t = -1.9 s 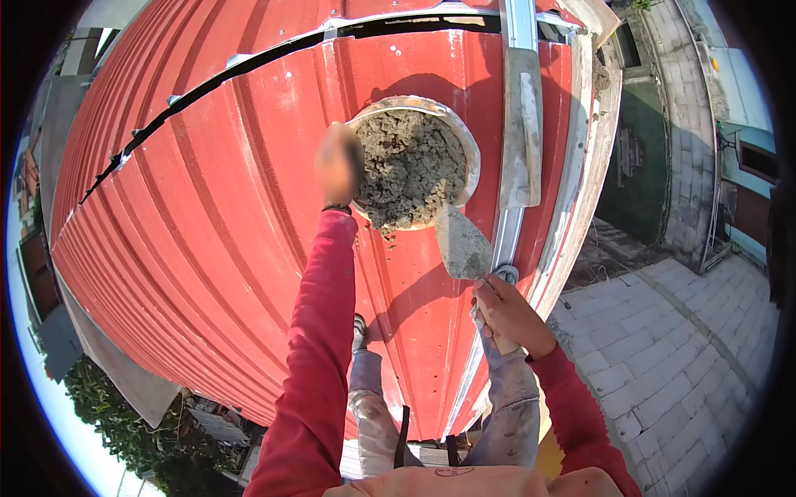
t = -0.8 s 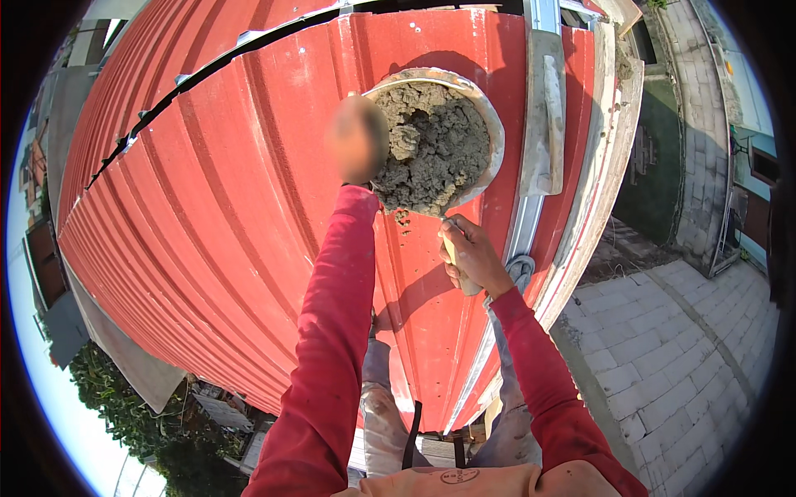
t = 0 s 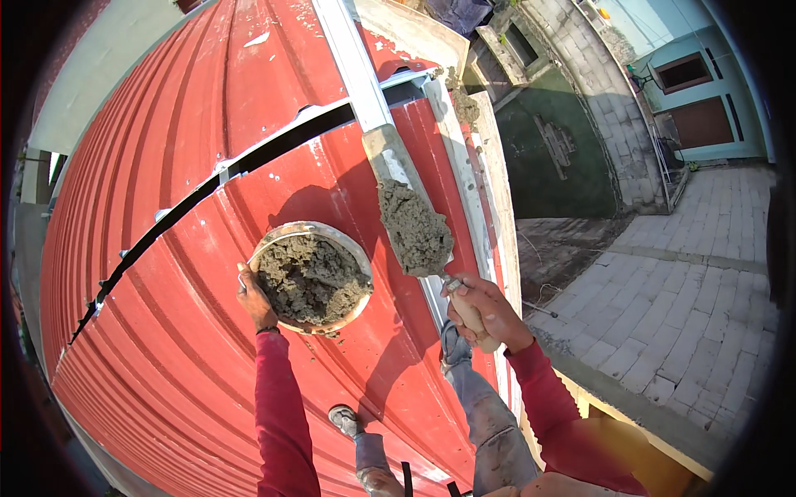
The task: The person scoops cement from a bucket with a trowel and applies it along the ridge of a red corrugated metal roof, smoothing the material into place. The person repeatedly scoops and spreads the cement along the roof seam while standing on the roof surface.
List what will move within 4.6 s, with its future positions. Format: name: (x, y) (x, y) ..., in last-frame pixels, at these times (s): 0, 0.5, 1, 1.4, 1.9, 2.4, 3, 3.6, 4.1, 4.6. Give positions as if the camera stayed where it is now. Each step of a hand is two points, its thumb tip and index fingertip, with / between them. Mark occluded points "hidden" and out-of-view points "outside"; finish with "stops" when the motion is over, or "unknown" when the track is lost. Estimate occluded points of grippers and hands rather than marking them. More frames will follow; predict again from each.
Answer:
pointed metal trowel with wooden handle: (429, 253) (480, 91) (391, 268) (359, 284) (333, 295) (409, 268) (485, 84) (359, 281) (331, 295) (349, 327)
cement bucket with wire handle: (310, 278) (315, 277) (324, 267) (322, 267) (322, 268) (313, 276) (307, 279) (320, 269) (321, 266) (310, 275)
left hand: (240, 264)/(259, 262) (243, 262)/(263, 258) (253, 253)/(272, 258) (258, 249)/(277, 253) (252, 253)/(267, 254) (243, 264)/(261, 262) (236, 267)/(256, 263) (251, 255)/(270, 255) (248, 255)/(266, 256) (241, 260)/(258, 255)
right hand: (461, 286)/(450, 293) (475, 124)/(487, 116) (421, 313)/(426, 296) (357, 316)/(364, 303) (337, 316)/(344, 323) (435, 293)/(426, 305) (469, 132)/(479, 125) (355, 316)/(365, 301) (329, 319)/(335, 322) (370, 338)/(372, 348)

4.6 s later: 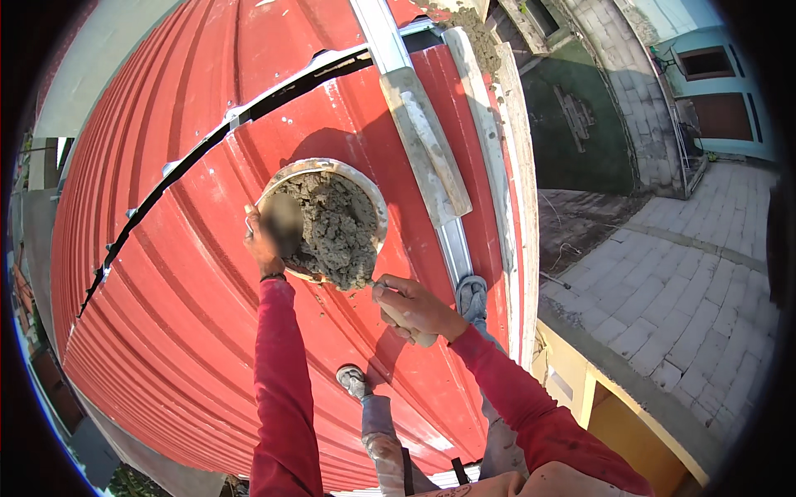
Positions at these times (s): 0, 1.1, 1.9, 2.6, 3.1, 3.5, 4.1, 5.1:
pointed metal trowel with wooden handle: (361, 273) (414, 204) (345, 205) (382, 227) (323, 248) (339, 260) (486, 169) (358, 207)
right hand: (383, 285)/(385, 297) (435, 258)/(442, 241) (391, 228)/(378, 216) (386, 272)/(397, 265) (319, 265)/(328, 277) (343, 271)/(349, 284) (492, 207)/(485, 211) (376, 247)/(378, 233)

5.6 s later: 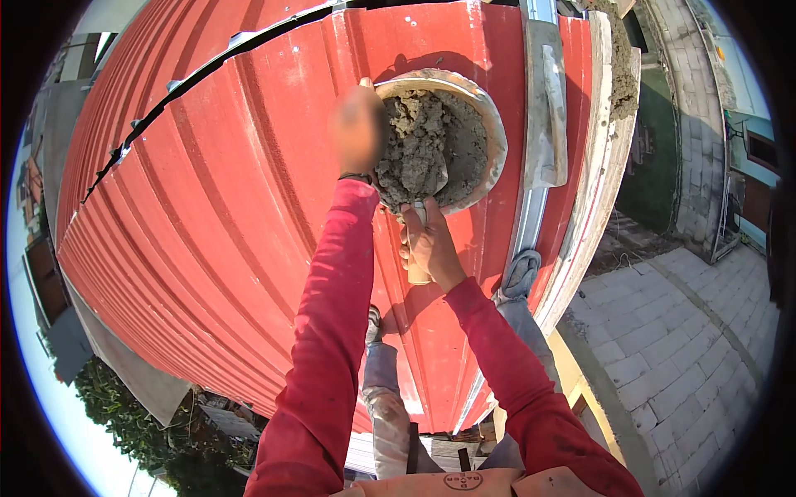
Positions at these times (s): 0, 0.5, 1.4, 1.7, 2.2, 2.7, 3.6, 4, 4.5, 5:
pointed metal trowel with wooden handle: (425, 183) (436, 203) (648, 99) (646, 104) (616, 67) (619, 64) (612, 123) (608, 48) (615, 72) (603, 114)
cement bucket with wire handle: (434, 143) (428, 146) (469, 103) stops
left hand: (368, 83)/(380, 104) (355, 85)/(368, 98) (587, 109)/(607, 63) (587, 109)/(599, 60) (580, 103)/(591, 53) (585, 109)/(589, 51) (585, 109)/(585, 49) (564, 83)/(586, 54) (583, 108)/(584, 52) (581, 109)/(586, 51)
right hand: (407, 207)/(412, 213) (438, 228)/(434, 233) (635, 121)/(638, 119) (622, 126)/(625, 127) (608, 81)/(603, 86) (616, 89)/(612, 98) (608, 144)/(595, 151) (601, 60)/(585, 65) (613, 95)/(609, 104) (601, 144)/(601, 149)

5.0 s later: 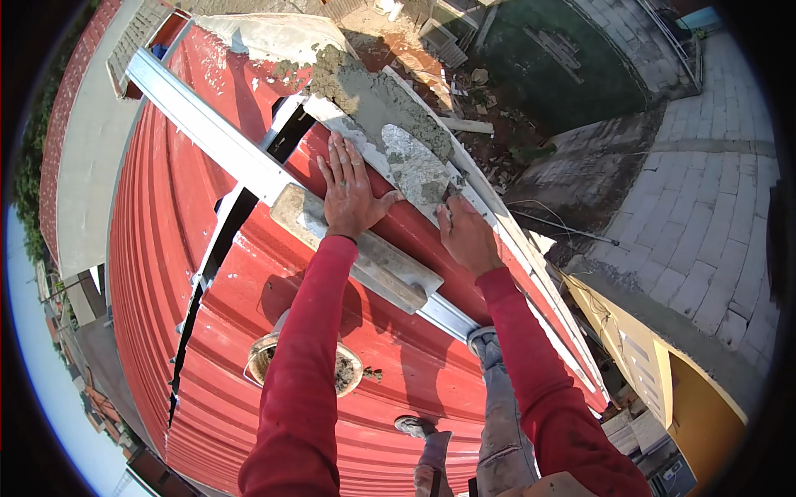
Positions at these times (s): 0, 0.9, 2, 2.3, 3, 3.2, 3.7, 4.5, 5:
pointed metal trowel with wooden handle: (423, 174) (399, 183) (415, 162) (403, 155) (443, 311) (322, 356) (353, 333) (323, 389) (527, 266)
cement bucket with wire handle: (264, 359) (264, 359) (264, 359) (264, 359) (264, 359) (305, 351) (309, 359) (305, 344) (303, 333)
left hand: (400, 194)/(345, 141) (392, 197)/(340, 144) (402, 199)/(342, 141) (392, 196)/(341, 142) (266, 344)/(224, 333) (270, 380)/(271, 366) (276, 369)/(295, 370) (260, 363)/(265, 347) (247, 361)/(243, 339)
right hand: (441, 212)/(450, 210) (412, 224)/(419, 227) (420, 201)/(429, 207) (403, 188)/(413, 198) (461, 363)/(467, 358) (361, 380)/(367, 368) (377, 364)/(382, 352) (338, 397)/(353, 403) (504, 322)/(505, 316)

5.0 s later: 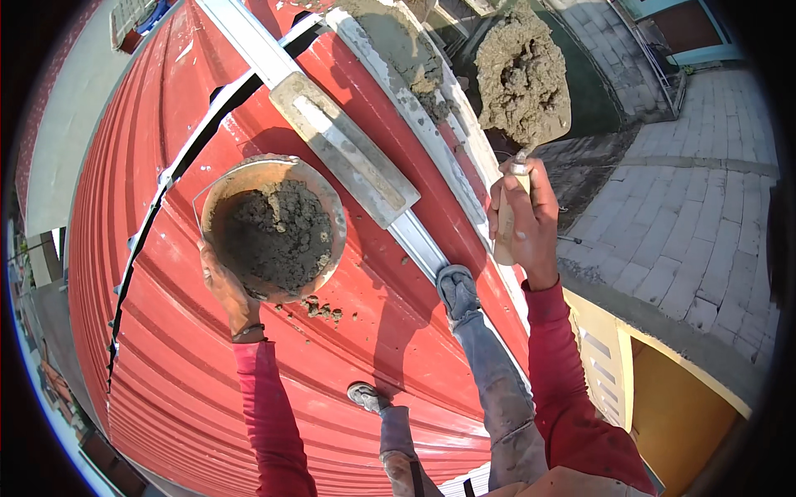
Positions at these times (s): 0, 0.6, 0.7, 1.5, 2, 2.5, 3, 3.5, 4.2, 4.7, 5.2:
pointed metal trowel with wooden handle: (522, 118) (371, 216) (366, 188) (317, 266) (447, 166) (482, 115) (421, 97) (454, 137) (320, 235) (310, 261) (439, 75)
cement bucket with wire handle: (272, 230) (285, 225) (291, 234) (292, 226) (275, 225) (274, 222) (273, 221) (279, 219) (274, 229) (280, 217) (278, 214)
left hand: (204, 251)/(204, 236) (223, 236)/(243, 248) (240, 239)/(259, 257) (232, 230)/(251, 248) (204, 228)/(213, 214) (199, 221)/(208, 207) (202, 217)/(214, 205) (207, 214)/(220, 203) (221, 228)/(239, 254) (217, 210)/(232, 239) (213, 199)/(226, 232)
right hand: (503, 177)/(502, 177) (400, 264)/(411, 250) (385, 237)/(395, 221) (323, 308)/(351, 309) (445, 226)/(445, 235) (462, 154)/(463, 159) (420, 116)/(416, 132) (455, 164)/(462, 170) (343, 268)/(348, 251) (345, 289)/(360, 297) (425, 113)/(437, 112)

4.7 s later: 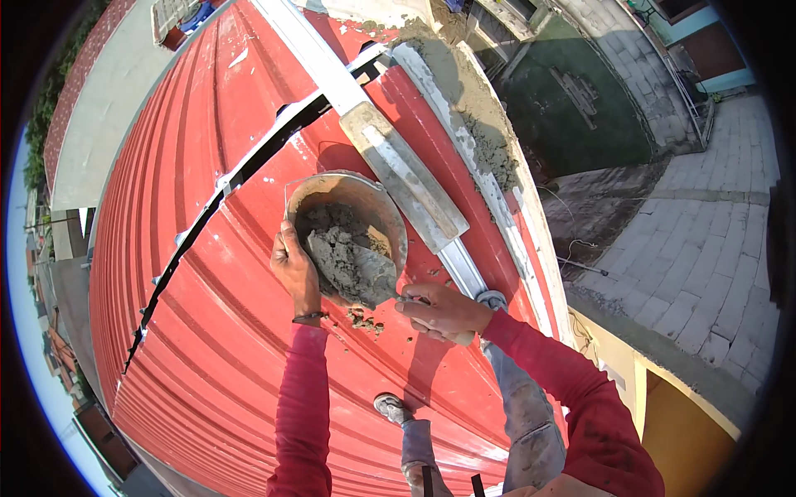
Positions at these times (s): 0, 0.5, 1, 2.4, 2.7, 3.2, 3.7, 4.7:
pointed metal trowel with wooden handle: (372, 280) (491, 118) (456, 103) (492, 165) (465, 142) (483, 142) (367, 243) (485, 67)
left hand: (284, 224)/(295, 252) (281, 214)/(290, 245) (277, 214)/(286, 245) (276, 205)/(291, 231) (275, 212)/(291, 229) (274, 210)/(284, 243) (285, 230)/(301, 255) (279, 206)/(289, 236)
right hand: (402, 307)/(413, 314) (477, 153)/(487, 152) (444, 117)/(429, 131) (475, 181)/(478, 191) (452, 151)/(431, 164) (481, 163)/(486, 173) (393, 267)/(398, 252) (475, 110)/(483, 102)

